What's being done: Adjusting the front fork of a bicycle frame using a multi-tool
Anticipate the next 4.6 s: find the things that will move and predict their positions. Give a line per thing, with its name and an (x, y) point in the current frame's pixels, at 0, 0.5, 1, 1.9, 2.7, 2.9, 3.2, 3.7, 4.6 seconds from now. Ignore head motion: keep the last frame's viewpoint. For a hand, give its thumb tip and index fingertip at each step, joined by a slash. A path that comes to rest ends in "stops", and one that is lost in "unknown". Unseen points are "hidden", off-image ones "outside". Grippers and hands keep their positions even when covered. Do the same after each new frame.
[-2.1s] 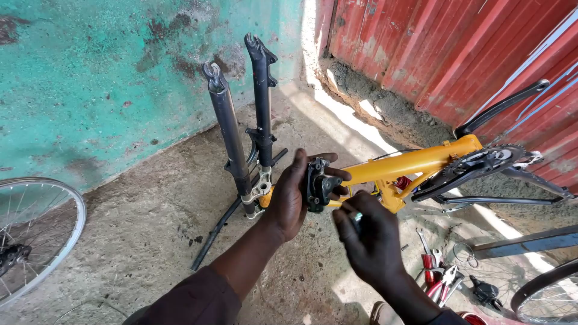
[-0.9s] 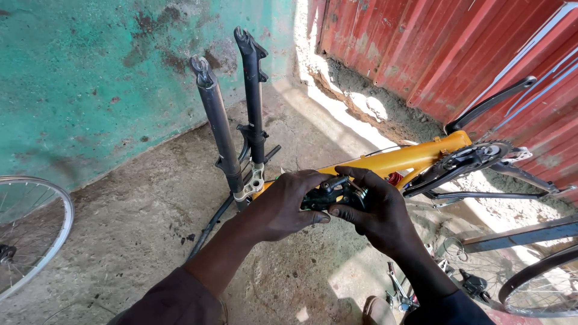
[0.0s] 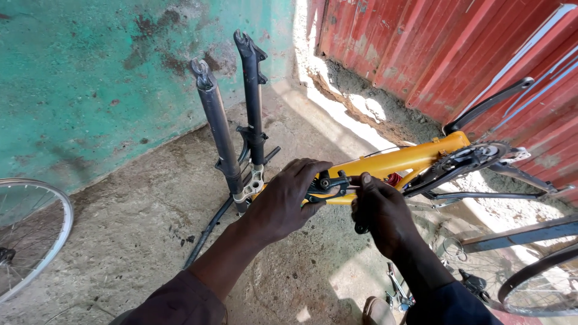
black disc brake caliper: (327, 185) (321, 174) (319, 187) (315, 192) (309, 207) (314, 206) (318, 212) (350, 189) (357, 188)
green folding hex multi-tool: (361, 215) (349, 215) (343, 208) (344, 214) (334, 221) (336, 223) (336, 227) (352, 215) (359, 212)
left hand: (326, 203)/(333, 163) (323, 190)/(318, 160) (306, 163)/(320, 162) (301, 162)/(319, 184) (274, 152)/(322, 171) (283, 157)/(321, 172) (291, 156)/(322, 181) (337, 184)/(346, 183) (338, 201)/(346, 175)
right hand: (361, 175)/(347, 184) (342, 189)/(343, 189) (314, 213)/(333, 199) (312, 223)/(343, 214) (293, 247)/(322, 174) (298, 240)/(329, 172) (300, 235)/(326, 179) (322, 220)/(365, 158) (331, 209)/(368, 162)

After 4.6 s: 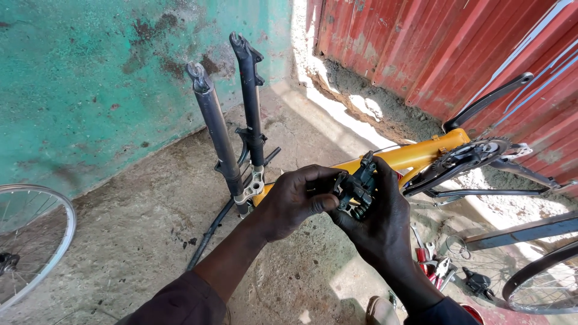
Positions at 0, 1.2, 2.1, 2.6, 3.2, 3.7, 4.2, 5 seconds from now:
black disc brake caliper: (356, 187) (350, 189) (344, 196) (354, 193) (355, 201) (353, 202) (329, 205) (311, 197)
green folding hex multi-tool: (359, 210) (359, 213) (352, 220) (361, 219) (362, 246) (358, 248) (348, 222) (371, 214)
left hand: (337, 200)/(345, 174) (329, 208)/(343, 177) (335, 208)/(339, 188) (334, 210)/(345, 179) (336, 201)/(349, 179) (338, 207)/(351, 180) (309, 165)/(353, 181) (309, 168)/(314, 181)
right hand: (330, 208)/(367, 161) (327, 218)/(358, 165) (318, 226)/(344, 173) (328, 220)/(362, 165) (363, 222)/(339, 176) (363, 223)/(333, 177) (322, 237)/(337, 175) (378, 181)/(364, 181)

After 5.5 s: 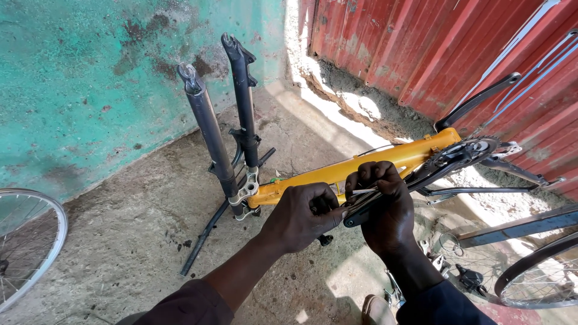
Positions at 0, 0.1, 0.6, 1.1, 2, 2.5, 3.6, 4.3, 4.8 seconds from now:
black disc brake caliper: (322, 212) (321, 212) (322, 213) (308, 225) (299, 205) (295, 188) (295, 196) (301, 186) (306, 185)
green folding hex multi-tool: (362, 209) (361, 210) (353, 215) (356, 200) (347, 226) (353, 218) (318, 232) (316, 228) (325, 220)
left hand: (346, 208)/(336, 206) (345, 205)/(337, 210) (341, 205)/(339, 206) (331, 192)/(334, 193) (318, 177)/(311, 188) (291, 156)/(298, 173) (308, 165)/(288, 191) (306, 169)/(298, 193) (308, 169)/(300, 170)
right hand: (377, 185)/(379, 178) (374, 187)/(377, 178) (363, 191)/(364, 184) (338, 195)/(344, 190) (336, 193)/(317, 202) (352, 183)/(345, 192) (304, 224)/(314, 222) (302, 226)/(310, 235) (308, 214)/(318, 229)

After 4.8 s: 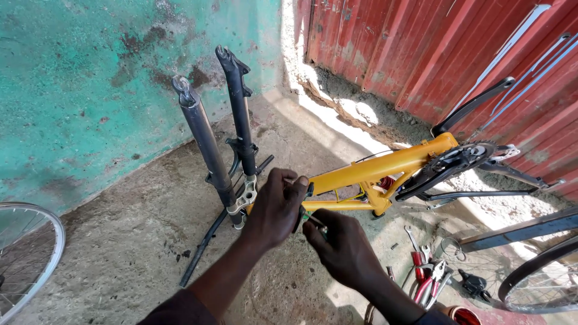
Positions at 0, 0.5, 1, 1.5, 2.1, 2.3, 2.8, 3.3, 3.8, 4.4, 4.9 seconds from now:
black disc brake caliper: (303, 194) (295, 192) (296, 192) (301, 197) (299, 200) (298, 199) (301, 198) (299, 197) (297, 192) (275, 178) (296, 189)
green folding hex multi-tool: (322, 229) (318, 242) (325, 242) (332, 240) (310, 241) (311, 239) (312, 238) (314, 241) (308, 237) (341, 214) (335, 213)
left hand: (304, 179)/(297, 179) (290, 164)/(290, 177) (302, 184)/(297, 164) (304, 183)/(311, 173) (301, 173)/(300, 188) (302, 177)/(300, 184) (289, 174)/(293, 173) (285, 178)/(285, 176) (281, 174)/(281, 169) (258, 153)/(272, 161) (277, 161)/(293, 165)
right hand: (304, 224)/(315, 239) (297, 236)/(299, 221) (312, 219)/(310, 220) (321, 209)/(313, 216) (295, 246)/(303, 227) (292, 239)/(296, 225) (292, 237)/(309, 246) (294, 235)/(309, 250) (288, 238)/(310, 243) (310, 214)/(334, 218) (305, 214)/(314, 200)

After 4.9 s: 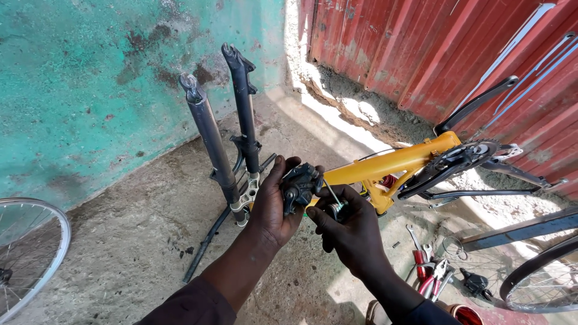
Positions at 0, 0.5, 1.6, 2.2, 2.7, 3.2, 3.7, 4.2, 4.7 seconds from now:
black disc brake caliper: (300, 185) (310, 192) (309, 197) (309, 198) (309, 198) (311, 215) (305, 203) (295, 193) (295, 196)
green folding hex multi-tool: (339, 209) (347, 206) (339, 211) (338, 212) (341, 212) (347, 219) (337, 234) (330, 206) (330, 215)
left hand: (281, 157)/(297, 161) (291, 160)/(312, 184) (293, 160)/(315, 186) (294, 160)/(313, 186) (292, 160)/(314, 185) (302, 168)/(316, 193) (278, 167)/(309, 190) (301, 165)/(309, 176) (303, 169)/(311, 184)
right hand: (309, 210)/(317, 196) (318, 202)/(332, 206) (313, 208)/(323, 208) (312, 209)/(321, 206) (316, 206)/(323, 206) (328, 200)/(326, 202) (329, 194)/(329, 207) (321, 211)/(324, 183) (328, 218)/(318, 190)

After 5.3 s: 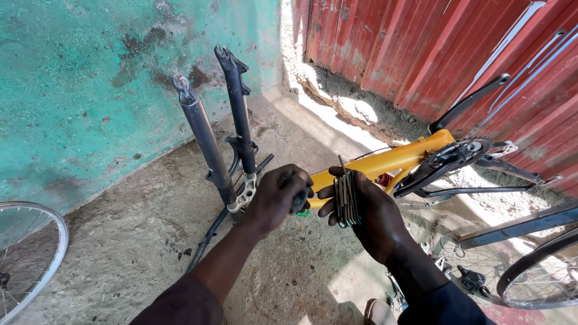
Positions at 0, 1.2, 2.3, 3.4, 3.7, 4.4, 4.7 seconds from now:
black disc brake caliper: (296, 192) (301, 189) (282, 192) (290, 246) (287, 249) (277, 252) (277, 250)
green folding hex multi-tool: (346, 199) (350, 213) (331, 216) (333, 293) (332, 291) (321, 315) (321, 310)
left hand: (307, 174)/(311, 186) (320, 191)/(316, 190) (278, 167)/(282, 174) (305, 237)/(305, 231) (305, 244)/(307, 236) (297, 251)/(301, 241) (280, 238)/(290, 236)
right hand: (356, 175)/(328, 171) (331, 194)/(332, 199) (332, 193)/(320, 187) (315, 285)/(318, 283) (315, 283)/(320, 283) (322, 274)/(296, 282) (305, 300)/(305, 282)

